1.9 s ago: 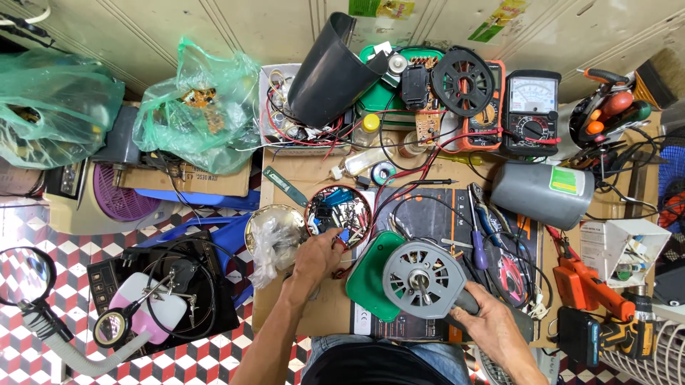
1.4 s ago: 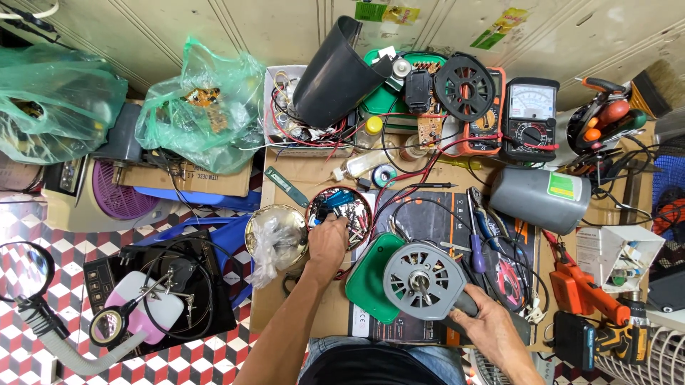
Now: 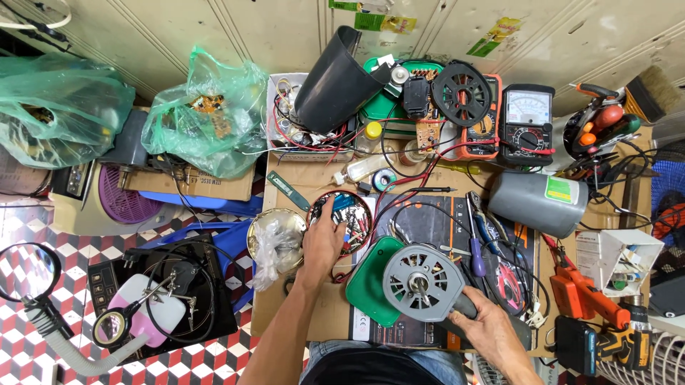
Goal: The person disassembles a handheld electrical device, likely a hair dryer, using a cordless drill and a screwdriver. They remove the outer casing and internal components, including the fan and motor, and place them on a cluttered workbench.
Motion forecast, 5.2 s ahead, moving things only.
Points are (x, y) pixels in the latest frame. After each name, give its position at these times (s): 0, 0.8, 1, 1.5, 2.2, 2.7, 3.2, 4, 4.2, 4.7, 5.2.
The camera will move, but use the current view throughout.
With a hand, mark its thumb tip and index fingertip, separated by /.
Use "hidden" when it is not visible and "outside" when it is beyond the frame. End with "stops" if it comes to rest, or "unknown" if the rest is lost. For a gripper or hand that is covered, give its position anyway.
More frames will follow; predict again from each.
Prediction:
left hand: (343, 225)/(330, 198) (359, 242)/(348, 221) (350, 235)/(321, 218) (360, 241)/(344, 214) (347, 231)/(323, 206) (364, 237)/(346, 211) (342, 227)/(321, 196) (342, 229)/(325, 201) (342, 230)/(327, 198) (346, 235)/(308, 220) (347, 236)/(318, 222)

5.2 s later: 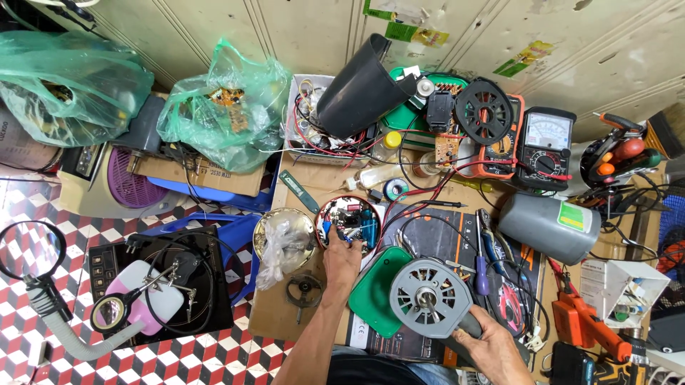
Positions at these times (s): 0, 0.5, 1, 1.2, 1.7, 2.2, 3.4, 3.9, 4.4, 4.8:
left hand: (357, 242)/(329, 224) (378, 242)/(351, 210) (363, 253)/(328, 237) (374, 247)/(342, 221) (356, 254)/(317, 236) (369, 247)/(340, 218) (366, 252)/(337, 228) (348, 241)/(327, 220) (347, 242)/(333, 224) (347, 247)/(336, 225)

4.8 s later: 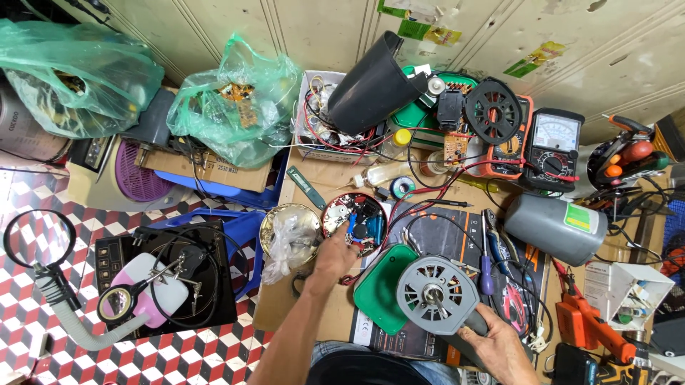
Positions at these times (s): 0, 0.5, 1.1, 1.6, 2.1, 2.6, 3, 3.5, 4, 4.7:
left hand: (350, 244)/(341, 222) (330, 218)/(334, 216) (333, 220)/(336, 219) (331, 224)/(334, 220) (359, 237)/(357, 230) (370, 266)/(372, 257) (374, 294)/(372, 288) (376, 292)/(372, 281) (336, 221)/(338, 217) (349, 245)/(348, 238)

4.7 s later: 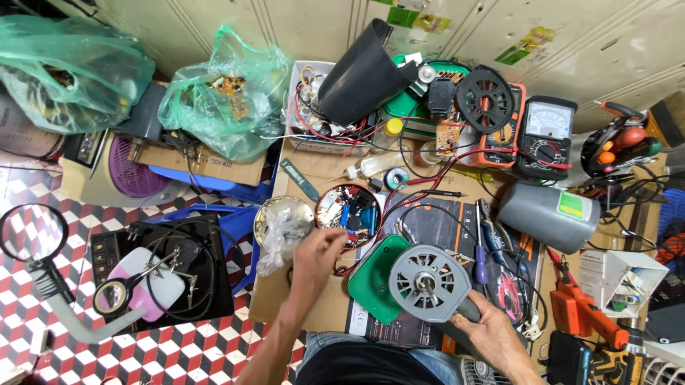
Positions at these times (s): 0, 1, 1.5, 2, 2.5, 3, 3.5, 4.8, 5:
left hand: (343, 239)/(341, 232) (341, 255)/(337, 247) (335, 216)/(335, 201) (348, 228)/(338, 206) (346, 242)/(340, 220) (355, 234)/(345, 215) (345, 222)/(342, 206) (357, 231)/(344, 220) (352, 226)/(344, 216)

